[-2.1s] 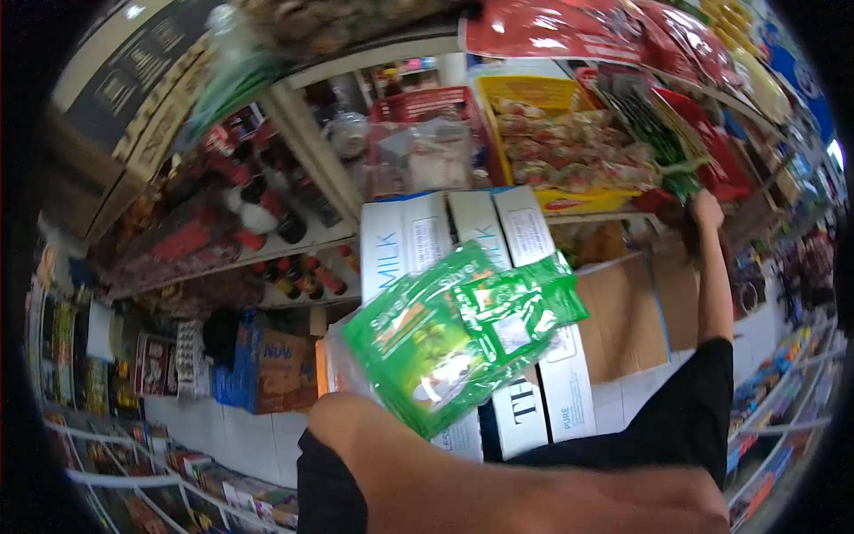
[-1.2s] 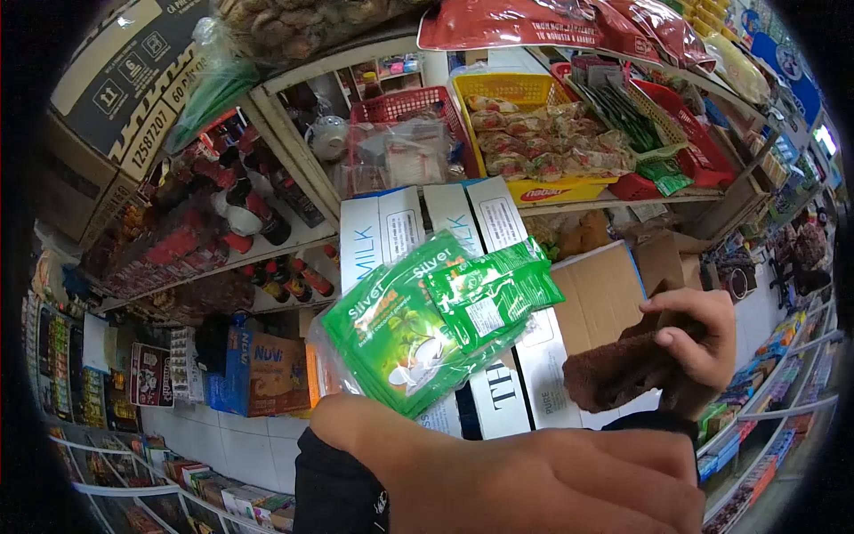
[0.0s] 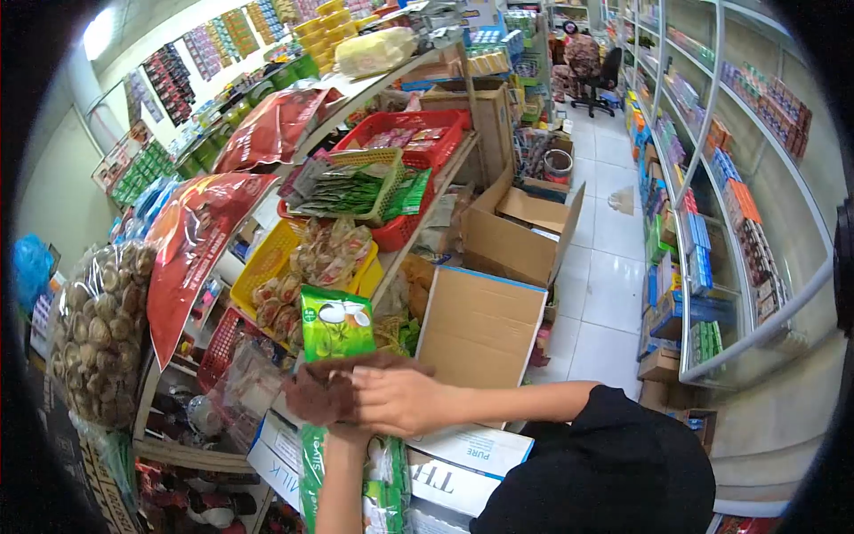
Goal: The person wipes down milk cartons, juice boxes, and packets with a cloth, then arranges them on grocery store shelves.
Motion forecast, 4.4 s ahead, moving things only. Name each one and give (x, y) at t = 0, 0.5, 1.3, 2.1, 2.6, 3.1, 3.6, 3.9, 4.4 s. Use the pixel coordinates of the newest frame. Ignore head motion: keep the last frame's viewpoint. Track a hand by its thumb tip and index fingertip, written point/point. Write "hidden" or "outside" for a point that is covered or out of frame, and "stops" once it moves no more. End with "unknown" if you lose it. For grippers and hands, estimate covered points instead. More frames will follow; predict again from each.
brown cloth: (334, 387) (329, 414) (322, 359) (319, 374) (333, 390) (370, 331) (377, 326) (315, 423) (331, 412)
small green coconut powder packet: (336, 344) (330, 382) (361, 402) (345, 407) (335, 378) (354, 358) (370, 377) (321, 380) (312, 379)
left hand: (307, 373)/(334, 345) (295, 390)/(316, 355) (310, 375)/(343, 349) (292, 380)/(314, 352) (290, 378)/(320, 353) (320, 363)/(336, 346) (323, 365)/(337, 358) (283, 383)/(300, 355) (293, 409)/(296, 381)
right hand: (365, 429)/(347, 414) (348, 463)/(313, 452) (316, 379)/(297, 332) (338, 413)/(317, 355) (381, 433)/(345, 372) (374, 342)/(372, 331) (390, 334)/(375, 320) (344, 435)/(309, 406) (331, 448)/(293, 418)

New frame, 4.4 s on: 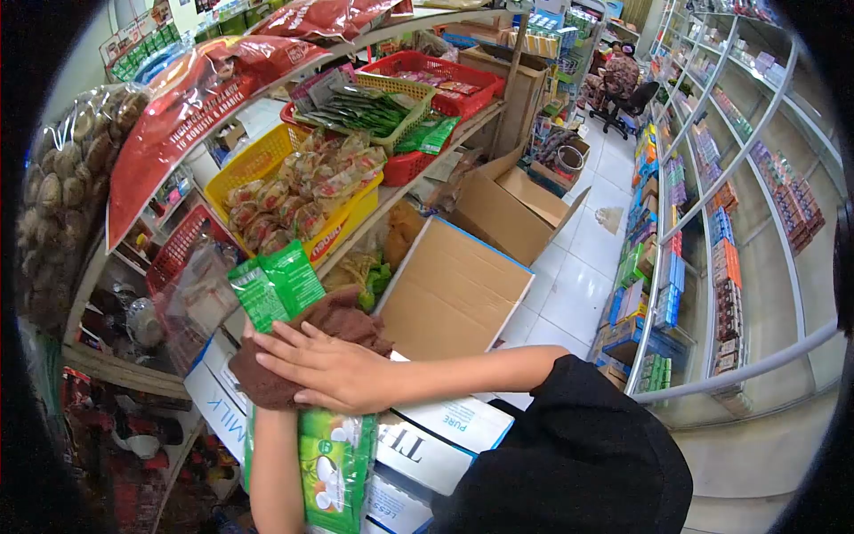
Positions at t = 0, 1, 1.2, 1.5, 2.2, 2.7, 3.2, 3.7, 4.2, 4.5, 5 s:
brown cloth: (307, 347) (305, 351) (289, 294) (295, 294) (343, 417) (434, 440) (504, 374) (538, 350) (469, 182) (451, 163) (446, 170)
small green coconut powder packet: (284, 302) (292, 299) (314, 352) (309, 354) (301, 321) (409, 390) (464, 303) (486, 334) (442, 128) (431, 125) (427, 129)
left hand: (255, 334)/(266, 300) (265, 313)/(290, 282) (264, 302)/(292, 274) (254, 304)/(275, 283) (265, 298)/(304, 272) (351, 319)/(403, 302) (359, 316)/(394, 329) (410, 361)/(406, 351) (404, 367)/(407, 352) (401, 365)/(404, 352) (394, 384)/(390, 353)
right hand: (297, 392)/(259, 347) (315, 379)/(283, 331) (278, 313)/(267, 265) (264, 306)/(265, 262) (399, 414)/(365, 396) (423, 418)/(412, 401) (499, 321)/(504, 330) (505, 326)/(509, 320) (462, 120)/(464, 133) (445, 131)/(449, 132) (458, 117)/(441, 111)

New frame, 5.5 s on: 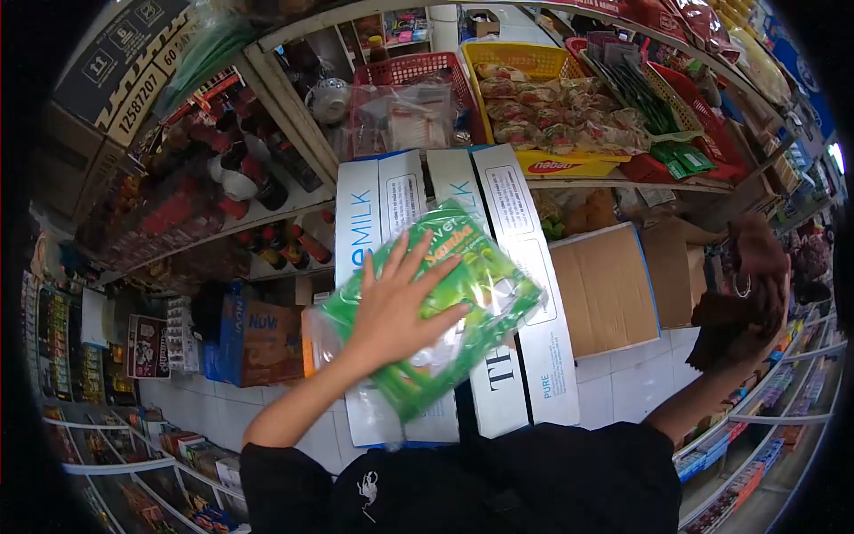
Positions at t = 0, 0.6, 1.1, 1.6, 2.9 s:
brown cloth: (734, 304) (447, 246) (454, 342) (434, 249) (458, 229)
large clear bag of green coconut powder packets: (430, 310) (456, 345) (455, 343) (455, 350) (462, 337)
left hand: (463, 315)/(453, 262) (441, 397)/(377, 318) (419, 399)/(316, 333) (419, 390)/(325, 328) (379, 465)/(367, 450)
right hand: (779, 289)/(779, 259) (482, 280)/(457, 244) (460, 395)/(421, 382) (449, 259)/(424, 232) (496, 239)/(491, 207)

